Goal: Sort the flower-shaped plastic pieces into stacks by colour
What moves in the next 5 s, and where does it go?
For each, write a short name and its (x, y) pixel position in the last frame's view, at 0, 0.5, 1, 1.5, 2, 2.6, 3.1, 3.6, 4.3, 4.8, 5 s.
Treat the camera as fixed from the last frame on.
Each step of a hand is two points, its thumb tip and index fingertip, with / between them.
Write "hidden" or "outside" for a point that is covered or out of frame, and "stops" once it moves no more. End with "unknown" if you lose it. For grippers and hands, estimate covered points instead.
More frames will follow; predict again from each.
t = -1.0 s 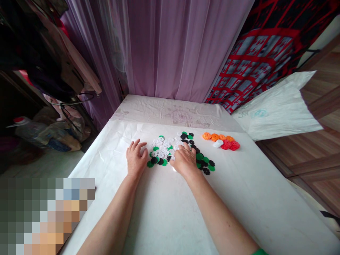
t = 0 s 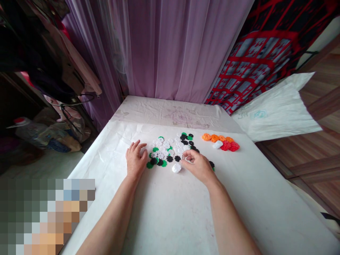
white flower-shaped plastic piece: (188, 159) (180, 165) (177, 165) (176, 167) (176, 167) hidden hidden hidden hidden hidden hidden
white flower-shaped plastic piece: hidden hidden hidden hidden (187, 149) (181, 165) (177, 166) stops
white flower-shaped plastic piece: hidden hidden hidden hidden hidden hidden hidden hidden (187, 149) (185, 163) (186, 164)
right hand: (181, 160)/(182, 157) (178, 168)/(178, 163) (178, 170)/(178, 166) (181, 166)/(181, 161) (186, 151)/(186, 147) (179, 167)/(177, 162) (177, 168)/(175, 162) (177, 170)/(175, 164) (189, 161)/(185, 159) (187, 165)/(186, 162) (187, 165)/(187, 162)

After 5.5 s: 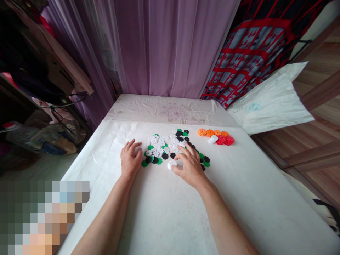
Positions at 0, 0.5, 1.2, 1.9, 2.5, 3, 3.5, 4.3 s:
white flower-shaped plastic piece: hidden (182, 146) (181, 145) (180, 157) (181, 158) (181, 158) (183, 157) (176, 159)
right hand: (174, 165)/(175, 162) (185, 157)/(181, 154) (179, 154)/(176, 150) (180, 160)/(180, 158) (180, 159)/(180, 158) (179, 160)/(179, 158) (185, 154)/(185, 157) (176, 158)/(176, 160)

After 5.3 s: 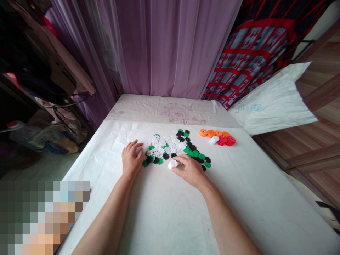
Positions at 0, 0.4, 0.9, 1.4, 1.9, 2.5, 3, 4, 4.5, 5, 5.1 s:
white flower-shaped plastic piece: hidden (182, 146) (182, 146) (179, 158) (174, 163) stops
right hand: (173, 168)/(171, 160) (177, 159)/(175, 153) (182, 149)/(183, 146) (179, 160)/(179, 155) (176, 166)/(174, 160) (184, 169)/(178, 164) (181, 169)/(176, 167) (181, 148)/(180, 145) (180, 149)/(180, 146) (180, 149)/(180, 147) (181, 152)/(180, 149)

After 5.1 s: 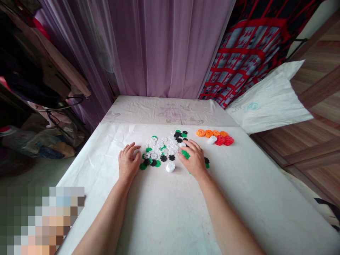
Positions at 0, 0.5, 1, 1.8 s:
white flower-shaped plastic piece: (180, 151) (172, 164) stops
right hand: (178, 153)/(178, 151) (173, 167)/(171, 164) (178, 161)/(175, 159) (177, 158)/(174, 153)

